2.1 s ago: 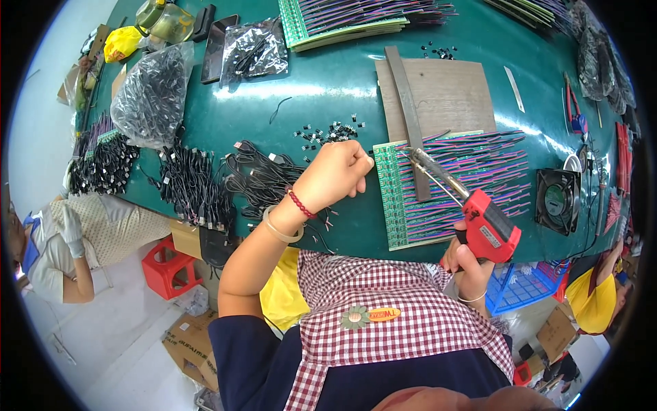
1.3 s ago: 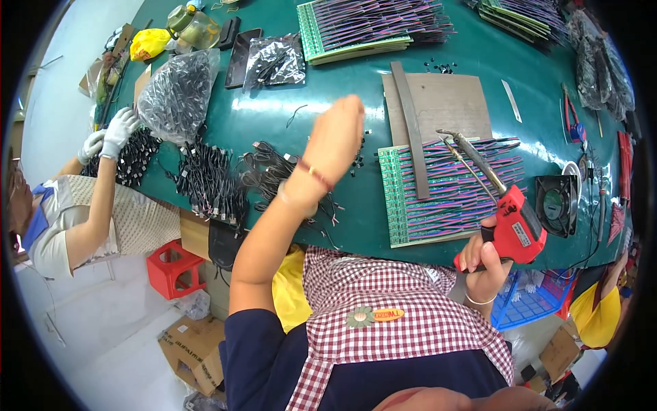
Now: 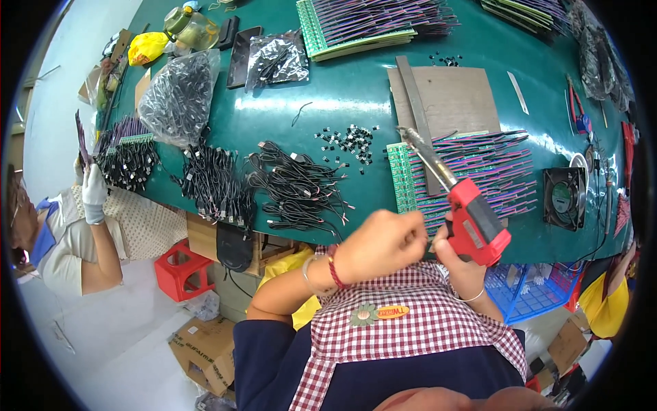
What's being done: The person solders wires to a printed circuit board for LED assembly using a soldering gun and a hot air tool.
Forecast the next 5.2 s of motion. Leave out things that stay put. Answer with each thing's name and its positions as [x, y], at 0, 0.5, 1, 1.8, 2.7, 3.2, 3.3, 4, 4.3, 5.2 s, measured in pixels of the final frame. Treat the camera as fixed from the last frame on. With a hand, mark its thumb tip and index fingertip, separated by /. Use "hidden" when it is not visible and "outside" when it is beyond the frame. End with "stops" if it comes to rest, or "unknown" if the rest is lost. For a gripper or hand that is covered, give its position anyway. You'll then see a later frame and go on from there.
red soldering gun: [470, 210] [477, 216] [470, 220] [469, 218] [470, 221] [472, 225] [480, 227] [490, 223] [500, 218] [481, 213]
left hand: [415, 235]/[415, 232] [386, 171]/[382, 176] [387, 172]/[382, 176] [388, 171]/[382, 177] [387, 172]/[382, 178] [387, 171]/[382, 177] [387, 171]/[382, 177] [385, 170]/[381, 176] [375, 160]/[370, 169] [433, 253]/[431, 241]
right hand: [439, 243]/[446, 220] [463, 243]/[458, 223] [454, 245]/[453, 229] [453, 245]/[453, 230] [451, 249]/[454, 235] [454, 254]/[456, 238] [457, 255]/[459, 235] [468, 249]/[467, 227] [481, 244]/[477, 224] [437, 254]/[451, 215]

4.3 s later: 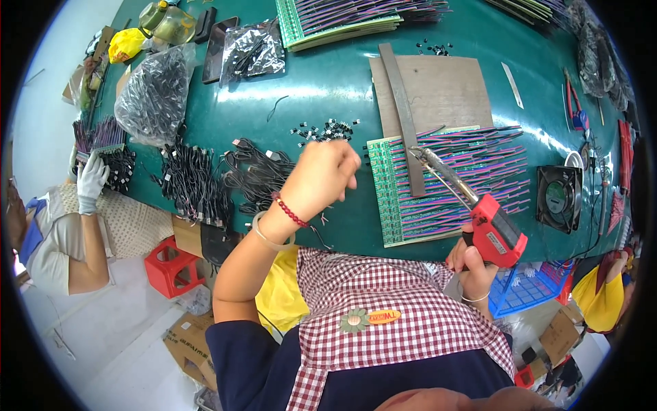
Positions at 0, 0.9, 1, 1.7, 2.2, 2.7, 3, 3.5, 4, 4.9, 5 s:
red soldering gun: [490, 220] [469, 216] [467, 218] [434, 219] [468, 218] [462, 226] [461, 226] [459, 229] [459, 231] [468, 233] [471, 233]
left hand: [356, 156]/[351, 166] [417, 259]/[414, 246] [416, 259]/[415, 243] [395, 252]/[394, 248] [365, 178]/[365, 183] stops
right hand: [468, 247]/[465, 224] [421, 259]/[437, 218] [419, 260]/[434, 221] [406, 250]/[411, 239] [444, 248]/[448, 224] [440, 256]/[442, 233] [439, 256]/[441, 235] [437, 258]/[440, 243] [436, 258]/[440, 247] [443, 263]/[445, 236] [445, 262]/[447, 236]

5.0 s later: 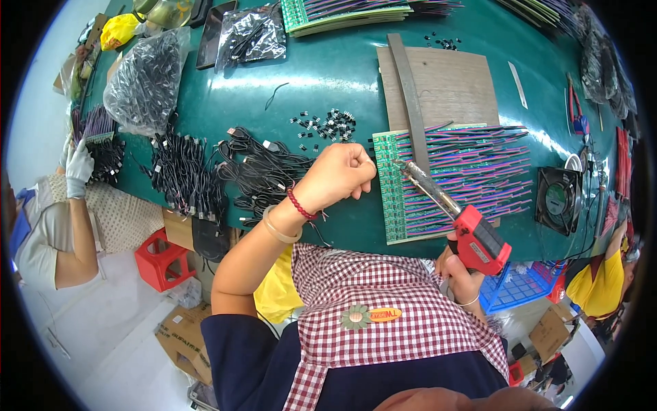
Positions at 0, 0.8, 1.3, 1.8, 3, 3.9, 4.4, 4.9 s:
red soldering gun: [474, 231] [500, 230] [500, 219] [463, 202] [477, 227] [459, 233] stops
left hand: [374, 168]/[368, 175] [345, 112]/[340, 107] [405, 203]/[403, 205] [410, 215]/[408, 213] [372, 181]/[371, 185] [374, 174]/[367, 178] stops
right hand: [448, 260]/[450, 233] [472, 254]/[473, 230] [449, 247]/[466, 210] [419, 235]/[432, 210] [447, 254]/[459, 226] [434, 260]/[442, 238] [435, 259]/[442, 239] [432, 261]/[439, 245]

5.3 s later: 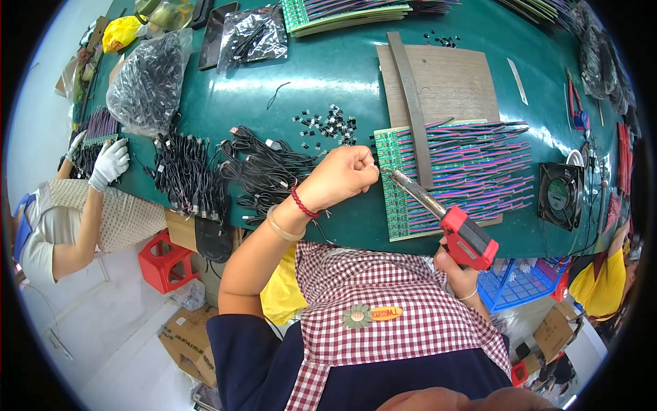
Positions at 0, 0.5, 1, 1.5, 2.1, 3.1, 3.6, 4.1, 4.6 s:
red soldering gun: [461, 229] [468, 234] [462, 230] [560, 257] [591, 248] [590, 246] [519, 193] [504, 192] [502, 188]
left hand: [377, 171]/[369, 176] [377, 171]/[369, 176] [376, 170]/[368, 177] [380, 172]/[373, 176] [373, 168]/[365, 183] [326, 89]/[326, 86] [436, 203]/[442, 212] [424, 221]/[429, 223] [416, 208]/[426, 210]
right hand: [437, 257]/[443, 239] [442, 260]/[447, 241] [439, 258]/[446, 236] [530, 270]/[533, 244] [580, 244]/[579, 236] [574, 253]/[578, 227] [477, 221]/[493, 183] [455, 222]/[475, 184] [455, 218]/[473, 181]

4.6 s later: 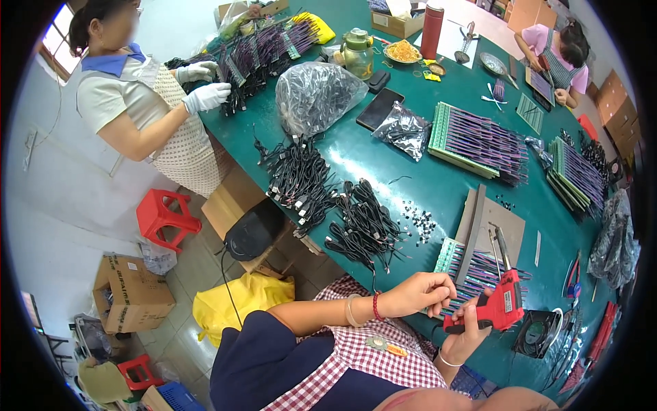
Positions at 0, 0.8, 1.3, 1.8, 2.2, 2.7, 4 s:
red soldering gun: [505, 296] [489, 297] [478, 301] [465, 302] [461, 303] [482, 325] [456, 338]
left hand: [449, 292]/[454, 296] [449, 323]/[458, 308] [440, 310]/[439, 305] [434, 313]/[433, 311] [429, 314]/[426, 312] [420, 263]/[417, 266] [422, 272]/[417, 272]
right hand: [471, 305]/[488, 290] [455, 314]/[475, 296] [447, 314]/[465, 298] [436, 316]/[441, 316] [434, 318]/[443, 311] [466, 339]/[464, 323] [435, 350]/[437, 338]

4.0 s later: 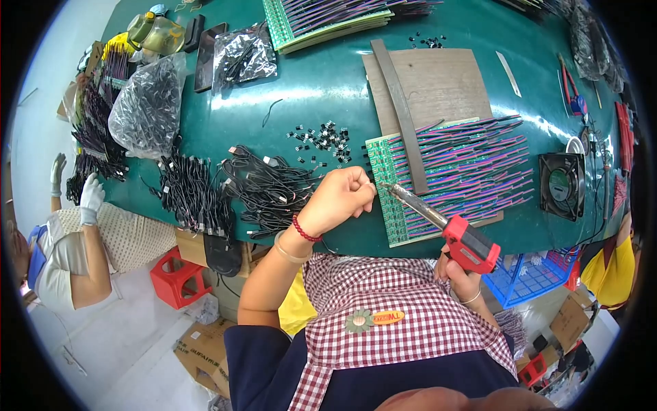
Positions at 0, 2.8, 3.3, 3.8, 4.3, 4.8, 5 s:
red soldering gun: [464, 237] [472, 248] [478, 245] [497, 244] [503, 237] [506, 235] [506, 231]
left hand: [372, 191]/[368, 194] [374, 188]/[367, 193] [371, 189]/[366, 196] [341, 124]/[333, 123] [338, 127]/[334, 123] [337, 126]/[333, 122] [349, 148]/[343, 147]
right hand: [447, 266]/[443, 247] [447, 273]/[448, 247] [454, 271]/[455, 241] [475, 267]/[472, 239] [481, 260]/[476, 233] [482, 260]/[478, 231] [477, 256]/[477, 227]

